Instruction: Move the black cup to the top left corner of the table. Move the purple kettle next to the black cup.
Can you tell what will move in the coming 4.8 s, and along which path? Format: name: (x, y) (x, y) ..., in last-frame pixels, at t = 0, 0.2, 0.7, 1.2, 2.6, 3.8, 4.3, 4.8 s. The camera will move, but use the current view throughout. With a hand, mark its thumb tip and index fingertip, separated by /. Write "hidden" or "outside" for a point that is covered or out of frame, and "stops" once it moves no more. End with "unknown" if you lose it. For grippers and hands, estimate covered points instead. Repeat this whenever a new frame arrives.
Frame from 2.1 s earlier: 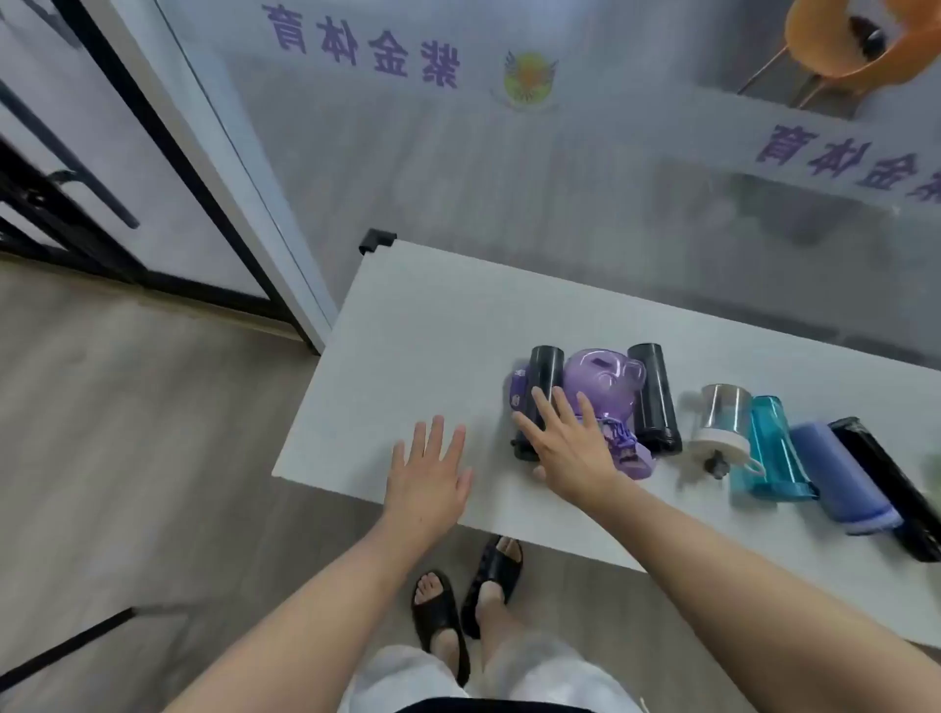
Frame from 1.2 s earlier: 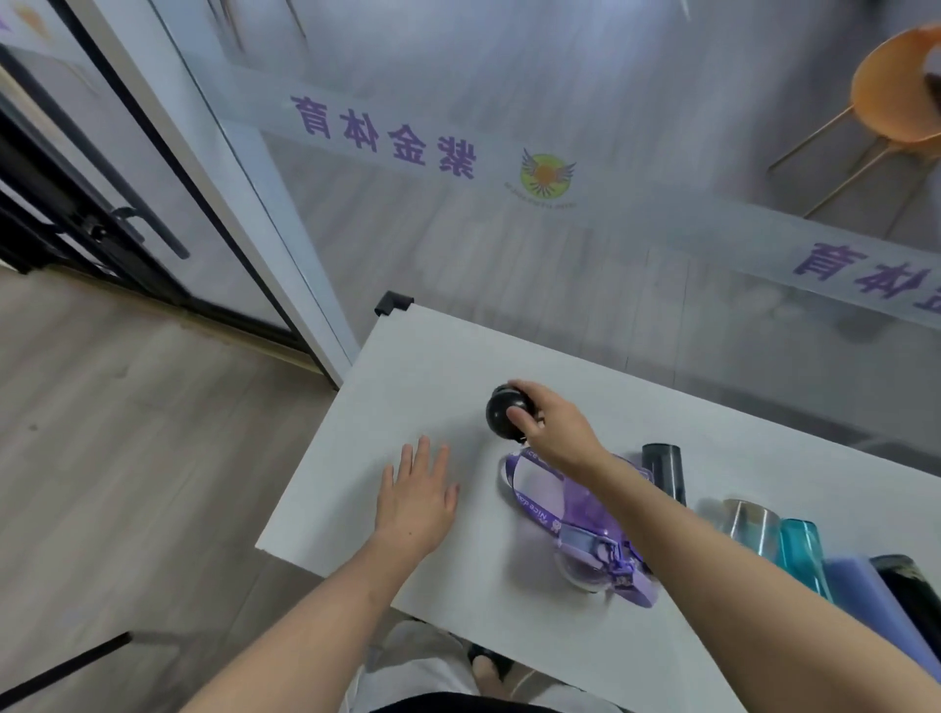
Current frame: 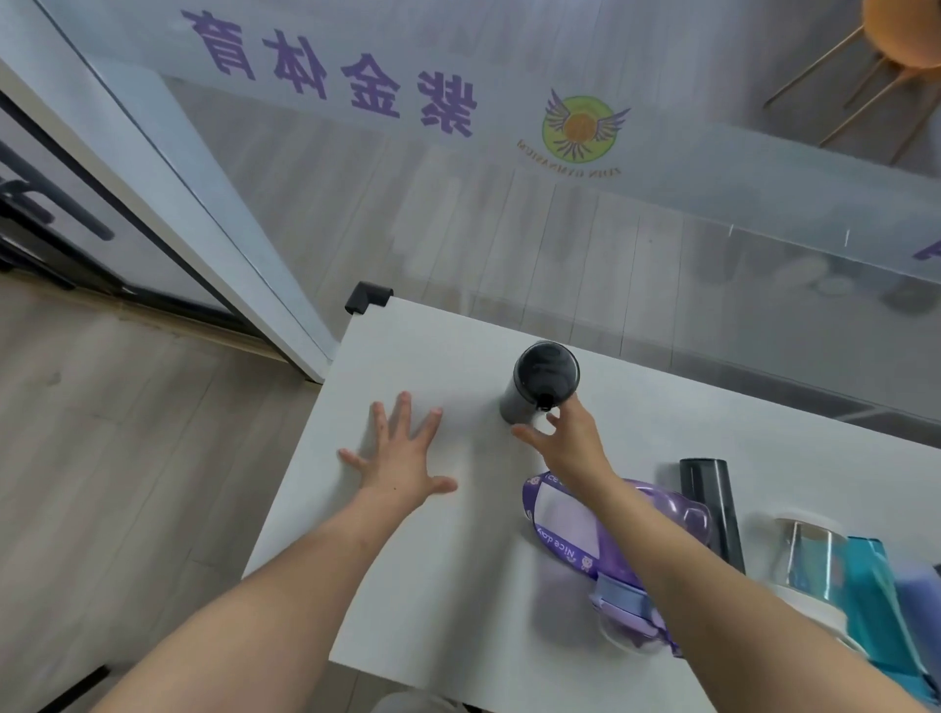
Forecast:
smoky black tumbler: (537, 385) (527, 372) (487, 324) (488, 329) (489, 338) stops
purple kettle with strap: (644, 562) (644, 562) (644, 562) (644, 562) (644, 562) (632, 529) (639, 517) (634, 514)
left hand: (454, 485)/(437, 409) (454, 482)/(436, 406) (457, 482)/(437, 408) (456, 482)/(436, 406) (502, 538)/(497, 467) (569, 482)/(596, 474) (563, 459)/(575, 444) (600, 550)/(589, 454)
right hand: (513, 430)/(533, 382) (504, 414)/(519, 380) (470, 369)/(486, 341) (468, 372)/(487, 341) (612, 638)/(604, 545) (650, 519)/(641, 469) (636, 522)/(668, 445) (618, 576)/(662, 445)

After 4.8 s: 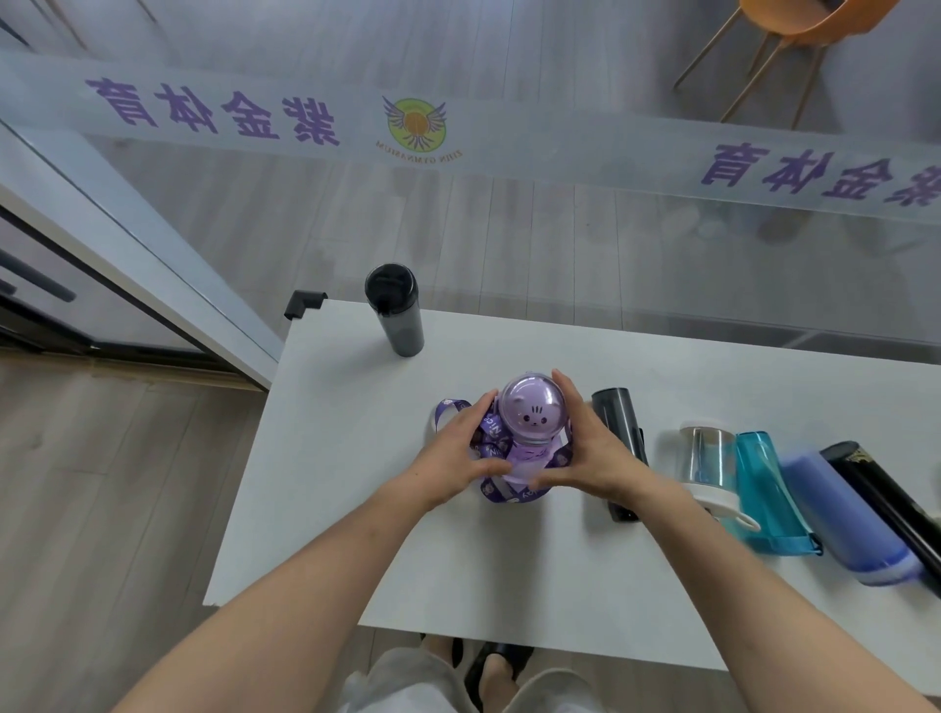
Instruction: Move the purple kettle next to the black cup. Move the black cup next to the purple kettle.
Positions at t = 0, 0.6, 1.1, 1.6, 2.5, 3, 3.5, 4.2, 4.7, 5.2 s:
purple kettle with strap: (529, 431) (530, 432) (525, 427) (526, 424) (490, 354) (505, 351) (503, 341) stops
left hand: (512, 470)/(497, 395) (509, 464)/(494, 388) (492, 440)/(476, 381) (491, 436)/(485, 381) (451, 494)/(433, 428) (447, 501)/(433, 426) (445, 500)/(432, 426) (446, 500)/(433, 427) (465, 493)/(454, 439) (549, 503)/(541, 458)
right hand: (524, 484)/(550, 373) (525, 443)/(556, 364) (513, 431)/(552, 372) (518, 426)/(543, 367) (490, 341)/(515, 291) (511, 340)/(532, 290) (508, 331)/(527, 279) (503, 333)/(519, 279) (582, 368)/(579, 342) (625, 520)/(614, 466)

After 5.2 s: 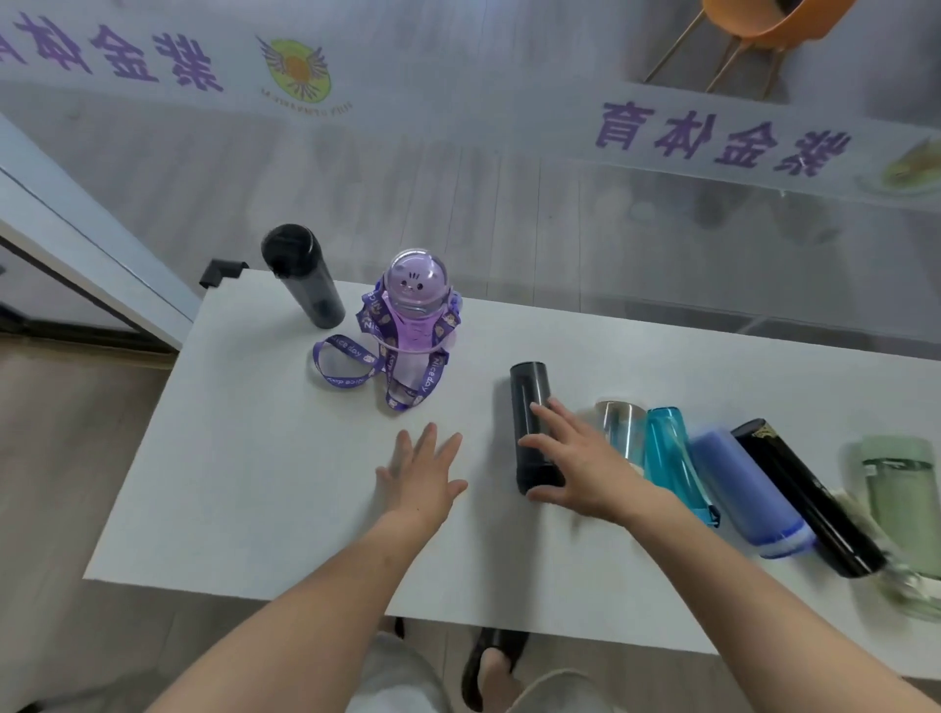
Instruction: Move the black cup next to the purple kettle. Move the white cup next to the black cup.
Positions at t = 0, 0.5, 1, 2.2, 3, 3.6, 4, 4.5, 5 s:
smoky black tumbler with wrist loop: (534, 426) (522, 417) (536, 355) (531, 339) (514, 311) stops
white-lidded clear cup: (620, 431) (620, 431) (620, 431) (620, 431) (620, 431) (620, 431) (620, 431) (619, 442) (615, 390)
left hand: (458, 477)/(454, 432) (466, 491)/(462, 428) (460, 489)/(456, 424) (450, 494)/(453, 423) (449, 494)/(453, 425) (446, 494)/(453, 424) (487, 493)/(490, 443) (514, 482)/(512, 426) (514, 482)/(515, 426)
right hand: (527, 491)/(521, 438) (526, 477)/(502, 432) (546, 343)/(537, 326) (513, 372)/(535, 344) (509, 341)/(521, 319) (526, 362)/(550, 314) (608, 435)/(602, 408) (604, 466)/(595, 440) (640, 367)/(623, 361)

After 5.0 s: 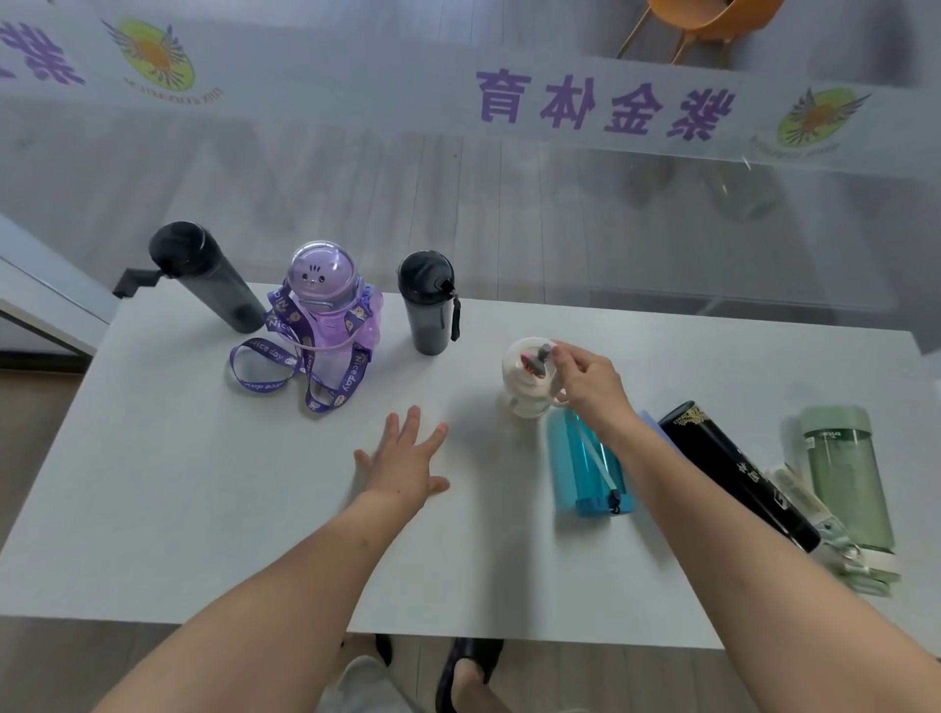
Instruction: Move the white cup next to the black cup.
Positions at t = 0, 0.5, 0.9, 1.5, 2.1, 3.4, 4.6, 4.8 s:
white-lidded clear cup: (531, 375) (531, 374) (522, 371) (523, 369) (521, 364) (517, 321) stops
left hand: (442, 480)/(444, 422) (443, 480)/(443, 421) (444, 479)/(444, 422) (444, 478)/(444, 420) (450, 475)/(443, 419) (458, 483)/(455, 409) (458, 479)/(461, 421) (479, 504)/(481, 437)
right hand: (557, 349)/(542, 346) (508, 370)/(552, 330) (521, 377)/(535, 319) (506, 393)/(546, 314) (499, 389)/(542, 337) (493, 330)/(536, 306) (545, 481)/(551, 445) (556, 534)/(550, 484)

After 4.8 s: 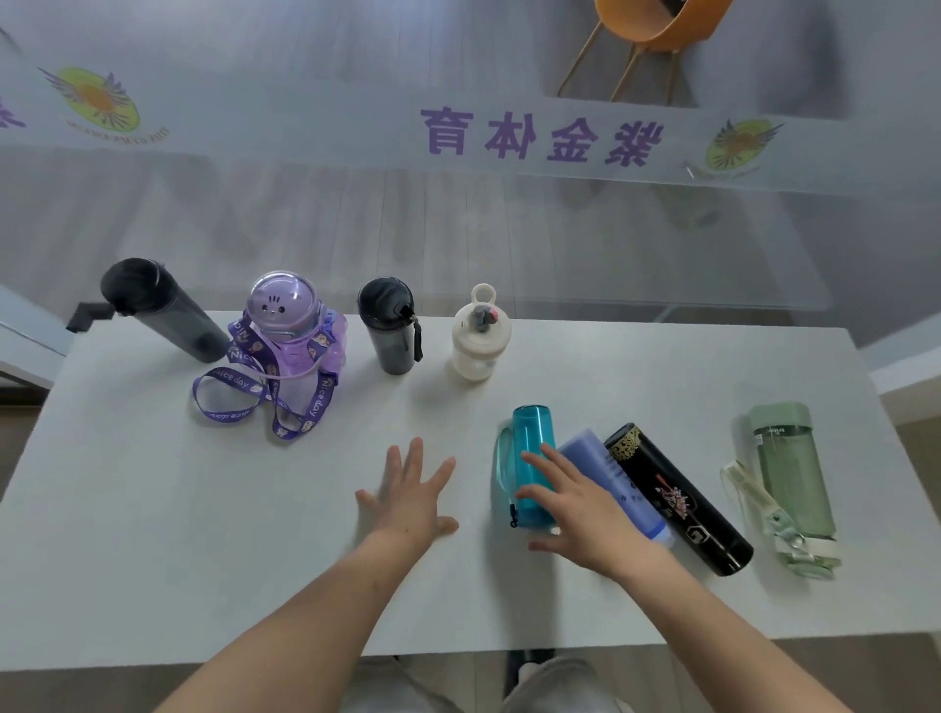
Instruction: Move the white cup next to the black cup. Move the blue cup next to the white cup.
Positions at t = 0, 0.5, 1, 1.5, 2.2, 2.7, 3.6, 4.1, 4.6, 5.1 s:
teal blue cup: (532, 463) (557, 430) (588, 372) (588, 371) (577, 336) stops
light blue cup: (617, 485) (617, 485) (617, 485) (617, 485) (617, 485) (617, 485) (617, 485) (617, 485) (617, 485) (591, 491)
left hand: (451, 520)/(450, 454) (476, 497)/(461, 451) (522, 489)/(489, 428) (528, 489)/(493, 425) (526, 488)/(492, 425) (528, 488)/(492, 423) (531, 487)/(496, 424) (529, 487)/(494, 423) (528, 487)/(493, 424) (520, 493)/(490, 433)
right hand: (525, 545)/(518, 496) (538, 436)/(530, 410) (582, 337)/(577, 341) (560, 393)/(588, 338) (556, 351)/(579, 306) (560, 350)/(584, 306) (564, 348)/(585, 304) (563, 350)/(588, 301) (617, 429)/(623, 396) (623, 539)/(587, 514)

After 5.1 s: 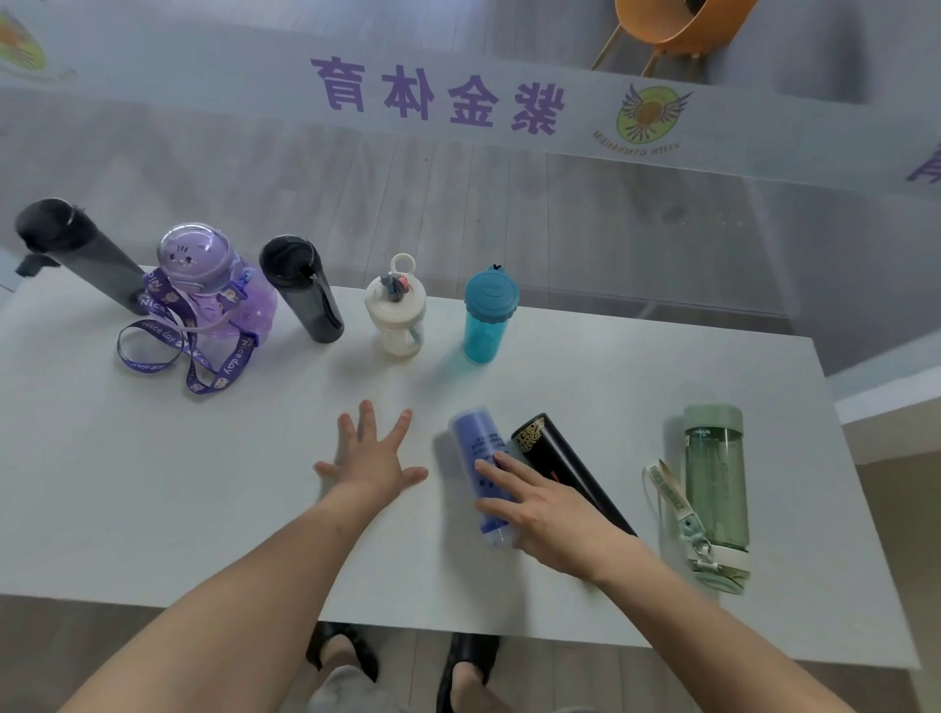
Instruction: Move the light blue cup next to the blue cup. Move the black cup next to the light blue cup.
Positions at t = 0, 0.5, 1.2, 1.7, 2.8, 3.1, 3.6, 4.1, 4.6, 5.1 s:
light blue cup: (488, 473) (481, 405) (506, 376) (558, 350) (574, 325) stops
black thermos with gold pattern: (573, 478) (573, 478) (573, 478) (573, 478) (573, 478) (573, 478) (573, 478) (573, 478) (555, 542) (579, 577)
left hand: (425, 471)/(404, 409) (414, 473)/(404, 413) (424, 468)/(407, 414) (460, 451)/(434, 421) (497, 462)/(448, 435) (495, 461)/(447, 439) (495, 462)/(447, 439) (499, 462)/(450, 438) (495, 463)/(449, 438) (478, 485)/(447, 451)
right hand: (512, 525)/(477, 496) (488, 391)/(482, 377) (481, 394)/(525, 342) (540, 356)/(583, 314) (561, 330)/(602, 284) (566, 329)/(608, 285) (564, 331)/(604, 290) (591, 400)/(620, 366) (544, 613)/(550, 519) (575, 549)/(613, 494)

